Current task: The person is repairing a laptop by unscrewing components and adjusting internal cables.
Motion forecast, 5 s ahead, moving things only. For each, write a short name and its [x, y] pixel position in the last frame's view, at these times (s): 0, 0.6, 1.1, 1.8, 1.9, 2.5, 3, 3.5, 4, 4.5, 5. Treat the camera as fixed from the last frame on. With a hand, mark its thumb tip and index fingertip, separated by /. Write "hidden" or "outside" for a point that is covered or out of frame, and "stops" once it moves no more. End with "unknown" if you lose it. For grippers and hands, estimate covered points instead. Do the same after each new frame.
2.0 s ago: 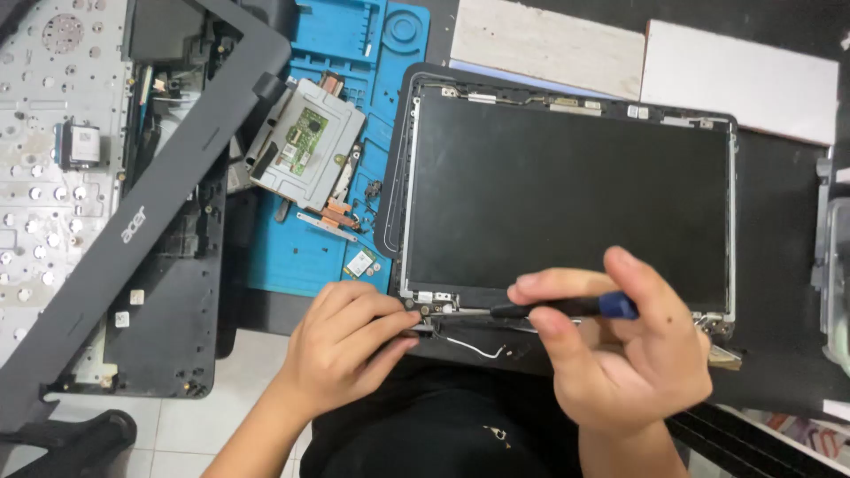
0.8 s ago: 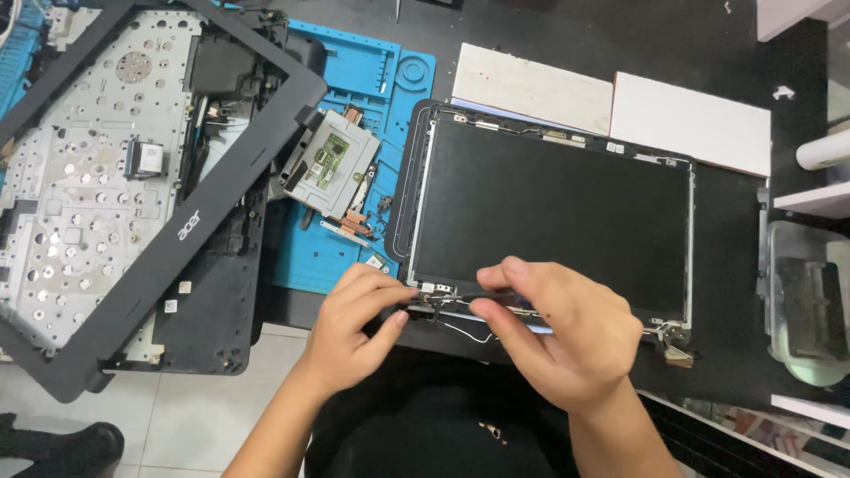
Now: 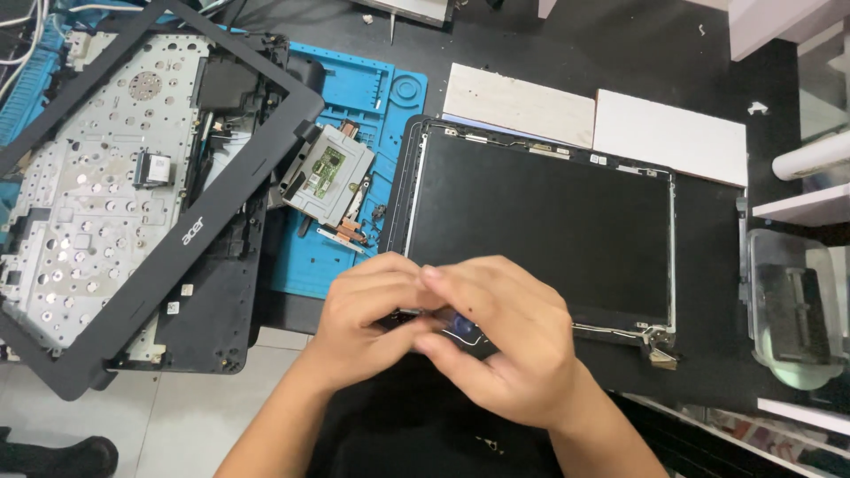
black screwdriver with blue cap: [449, 320] [453, 309] [450, 310] [446, 312] [424, 310] [444, 313] [478, 298] [566, 285] [548, 279] [478, 281] [471, 278]
left hand: [442, 326]/[437, 304] [446, 315]/[443, 295] [441, 324]/[449, 305] [450, 313]/[437, 294] [451, 315]/[444, 291] [450, 326]/[453, 300] [438, 313]/[428, 280] [415, 307]/[414, 279] [367, 294]/[369, 284] [373, 298]/[373, 283] [373, 298]/[373, 283]
right hand: [421, 329]/[429, 273] [442, 316]/[438, 276] [446, 326]/[433, 302] [434, 314]/[449, 291] [437, 316]/[440, 292] [454, 325]/[448, 291] [465, 307]/[471, 260] [597, 283]/[629, 242] [576, 272]/[603, 239] [481, 280]/[496, 237] [473, 275]/[487, 232]

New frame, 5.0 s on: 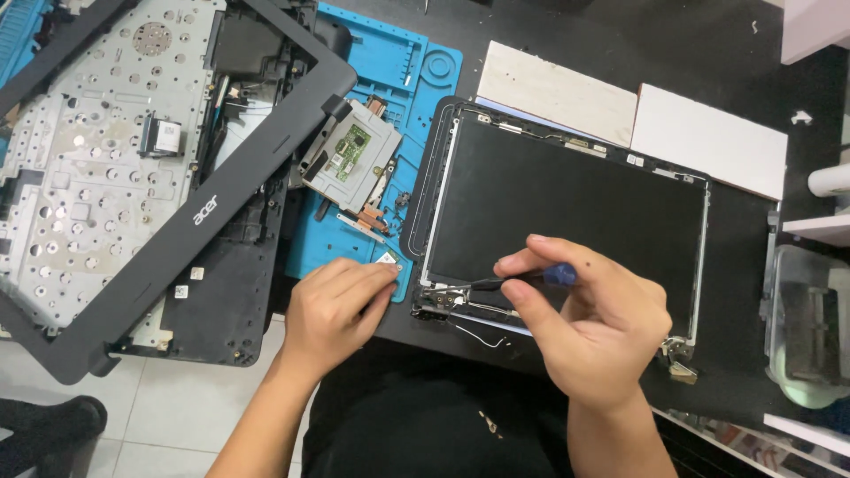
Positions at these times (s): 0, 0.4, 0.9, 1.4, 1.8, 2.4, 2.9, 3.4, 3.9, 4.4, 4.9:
black screwdriver with blue cap: [509, 281] [510, 287] [506, 290] [507, 287] [485, 304] [462, 329] [468, 290] [484, 291] [484, 298] [477, 299] [542, 292]
left hand: [389, 286]/[392, 271] [389, 287]/[392, 270] [388, 285]/[391, 271] [386, 286]/[390, 272] [383, 281]/[385, 266] [446, 322]/[441, 303] [451, 300]/[465, 277] [459, 299]/[472, 278] [464, 307]/[462, 286] [459, 306]/[463, 280] [412, 278]/[413, 263]
right hand: [510, 278]/[533, 234] [513, 280]/[534, 240] [503, 291]/[514, 235] [511, 282]/[525, 233] [468, 302]/[514, 257] [434, 318]/[449, 283] [465, 302]/[468, 253] [478, 293]/[501, 252] [469, 330]/[478, 245] [461, 328]/[474, 288] [540, 300]/[551, 263]

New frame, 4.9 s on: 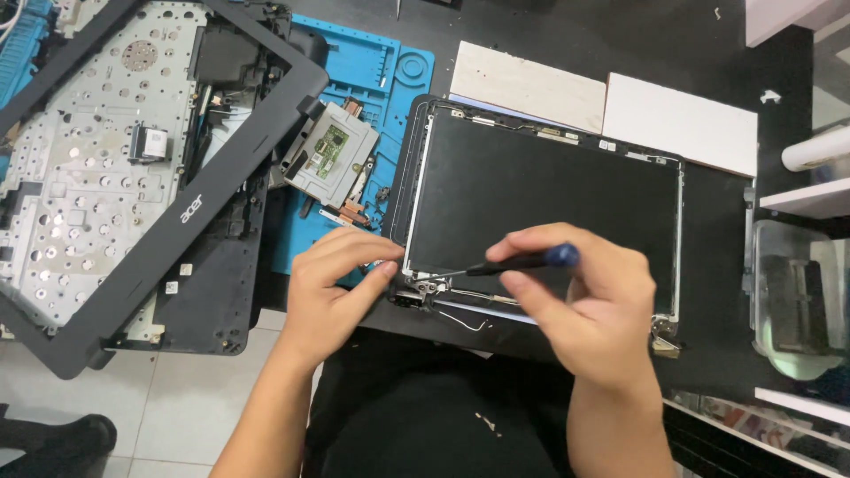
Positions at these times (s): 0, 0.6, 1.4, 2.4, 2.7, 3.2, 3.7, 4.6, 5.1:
black screwdriver with blue cap: [507, 266] [592, 244] [487, 53] [464, 42] [465, 40] [465, 41] [472, 37] [465, 35] [473, 35]
left hand: [393, 267]/[393, 253] [374, 263]/[373, 251] [421, 204]/[420, 183] [420, 207]/[415, 199] stops
right hand: [507, 274]/[513, 237] [617, 247]/[637, 223] [496, 40]/outside [471, 28]/outside [469, 25]/outside [468, 25]/outside [484, 7]/outside [470, 18]/outside [483, 18]/outside

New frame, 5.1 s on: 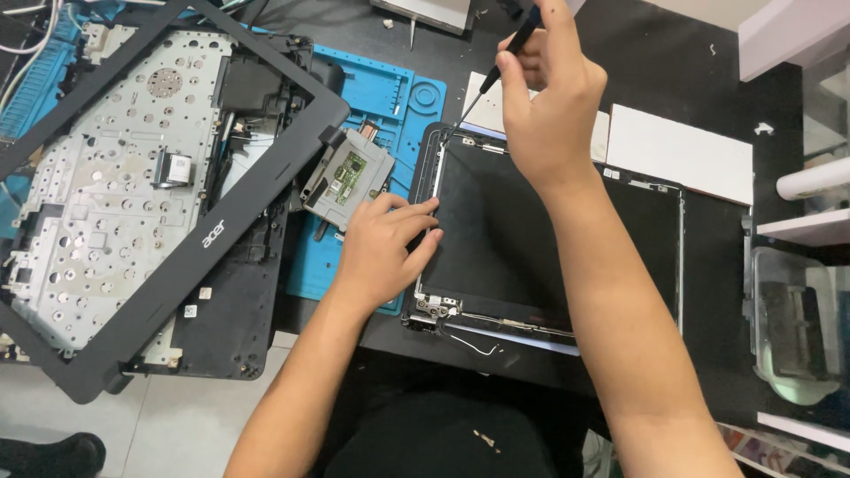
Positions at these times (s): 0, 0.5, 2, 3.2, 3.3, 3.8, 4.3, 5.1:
black screwdriver with blue cap: [498, 69] [476, 66] [485, 61] [455, 69] [460, 70] [447, 66] [454, 72] [456, 68]
left hand: [437, 235]/[432, 226] [441, 234]/[433, 221] [476, 83]/[487, 60] [460, 88]/[457, 90] [466, 88]/[459, 89] [450, 81]/[460, 51] [468, 85]/[462, 71] [466, 85]/[465, 68]
right hand: [507, 52]/outside [461, 59]/[479, 8] [488, 37]/outside [462, 49]/[467, 28] [463, 37]/[467, 34] [444, 38]/[436, 39] [458, 40]/[445, 46] [453, 46]/[472, 50]

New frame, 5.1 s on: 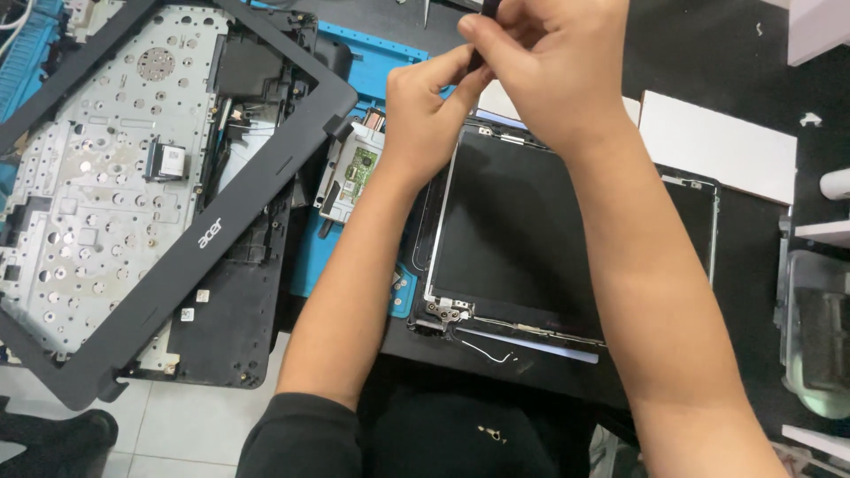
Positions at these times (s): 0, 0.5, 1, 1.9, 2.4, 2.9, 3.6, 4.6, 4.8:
black screwdriver with blue cap: [479, 48] [482, 49] [504, 26] [480, 61] [507, 55] [530, 49] [526, 58] [513, 56] [511, 54]
left hand: [489, 67]/[489, 47] [492, 70]/[483, 45] [498, 64]/[499, 51] [486, 71]/[474, 56] [484, 78]/[477, 60] [450, 50]/[456, 24] [484, 74]/[494, 59] [495, 86]/[493, 75] [494, 87]/[491, 76]
right hand: [478, 23]/[499, 28] [474, 19]/[500, 32] outside/[507, 16] outside/[516, 33] outside/[482, 35] [689, 12]/[680, 36] [562, 12]/[560, 20] [543, 7]/[543, 14] [536, 7]/[542, 12]

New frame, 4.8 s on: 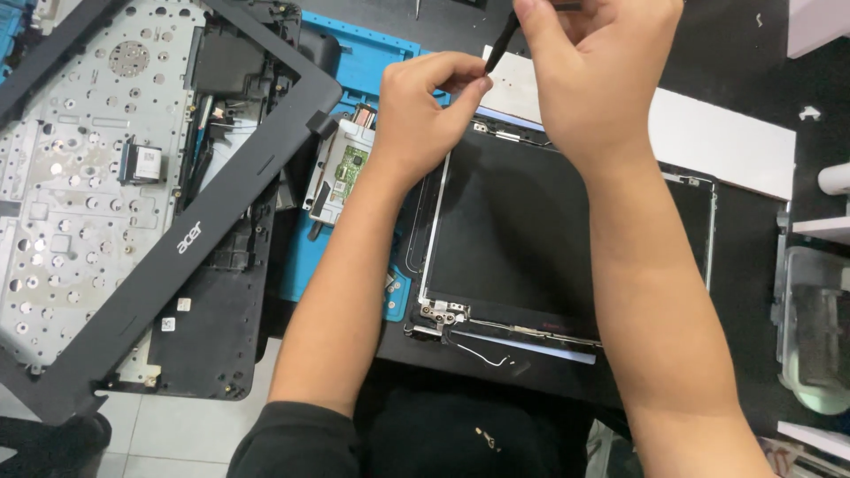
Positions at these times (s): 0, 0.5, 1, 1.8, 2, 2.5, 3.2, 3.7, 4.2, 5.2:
black screwdriver with blue cap: [501, 45] [501, 41] [496, 41] [674, 70] [802, 200] [752, 271] [723, 281] [716, 282] stops
left hand: [485, 79]/[481, 69] [484, 78]/[481, 67] [482, 78]/[478, 69] [483, 82]/[482, 66] [495, 114]/[490, 97] [507, 158]/[509, 136] [503, 172]/[495, 136] [505, 176]/[499, 134] [507, 174]/[505, 136] [506, 187]/[500, 132]
right hand: outside outside outside [795, 67]/[786, 53] outside [744, 304]/[769, 318] [725, 300]/[730, 305] [709, 366]/[726, 358] [660, 385]/[681, 377] [519, 358]/[549, 321]

